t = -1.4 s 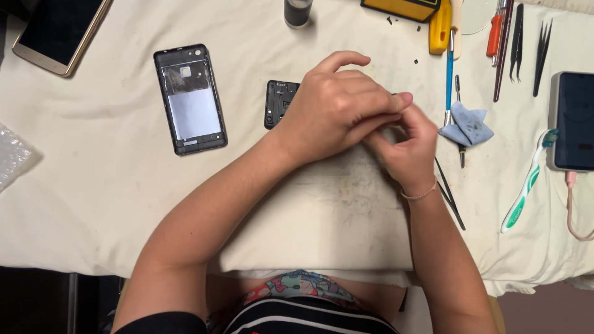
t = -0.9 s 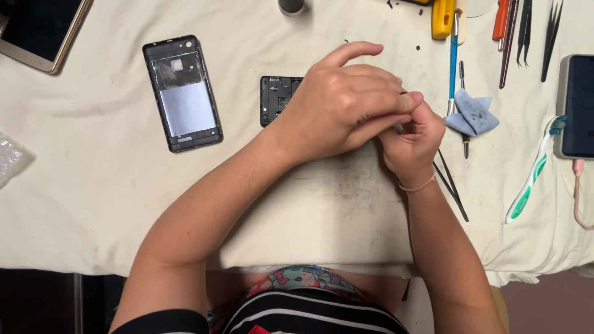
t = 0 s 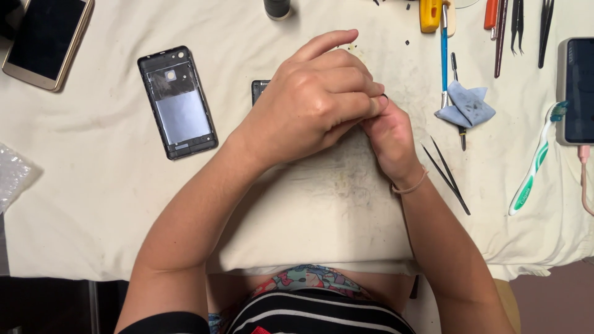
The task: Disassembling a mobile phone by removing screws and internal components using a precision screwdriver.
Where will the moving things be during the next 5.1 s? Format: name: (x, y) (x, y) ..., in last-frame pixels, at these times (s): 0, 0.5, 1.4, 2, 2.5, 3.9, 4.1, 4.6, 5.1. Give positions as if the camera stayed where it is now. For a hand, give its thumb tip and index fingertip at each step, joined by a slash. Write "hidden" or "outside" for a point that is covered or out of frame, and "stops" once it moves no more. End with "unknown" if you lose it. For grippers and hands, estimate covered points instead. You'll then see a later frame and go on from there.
black and yellow precision screwdriver: (381, 98) (384, 106) hidden hidden hidden hidden hidden (389, 89) (404, 97)
left hand: (374, 97)/(380, 108) (382, 105)/(383, 107) (388, 100)/(390, 107) (389, 100)/(392, 106) (386, 97)/(396, 102) (390, 92)/(393, 99) (388, 91)/(391, 96) (386, 90)/(394, 94) (383, 81)/(398, 39)
right hand: (375, 111)/(365, 111) (375, 116)/(360, 106) (383, 107)/(371, 88) (383, 126)/(391, 96) (380, 115)/(379, 98) (383, 110)/(387, 93) (384, 106)/(371, 88) (376, 111)/(379, 107) (392, 104)/(407, 91)

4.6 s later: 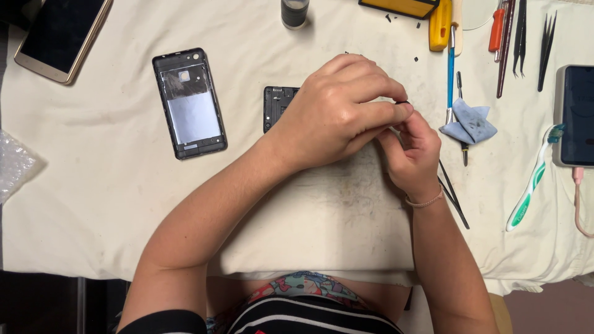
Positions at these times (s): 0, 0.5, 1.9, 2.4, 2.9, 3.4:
black and yellow precision screwdriver: (397, 106) (410, 114) (403, 92) (410, 93) (423, 101) (413, 106)
left hand: (397, 108)/(405, 112) (395, 99)/(412, 61) (370, 119)/(351, 78) (377, 115)/(360, 70) (335, 147)/(331, 86) (331, 144)/(332, 86)
right hand: (382, 125)/(385, 122) (399, 120)/(414, 108) (394, 92)/(413, 95) (401, 93)/(420, 94) (424, 91)/(415, 93) (415, 95)/(410, 99)

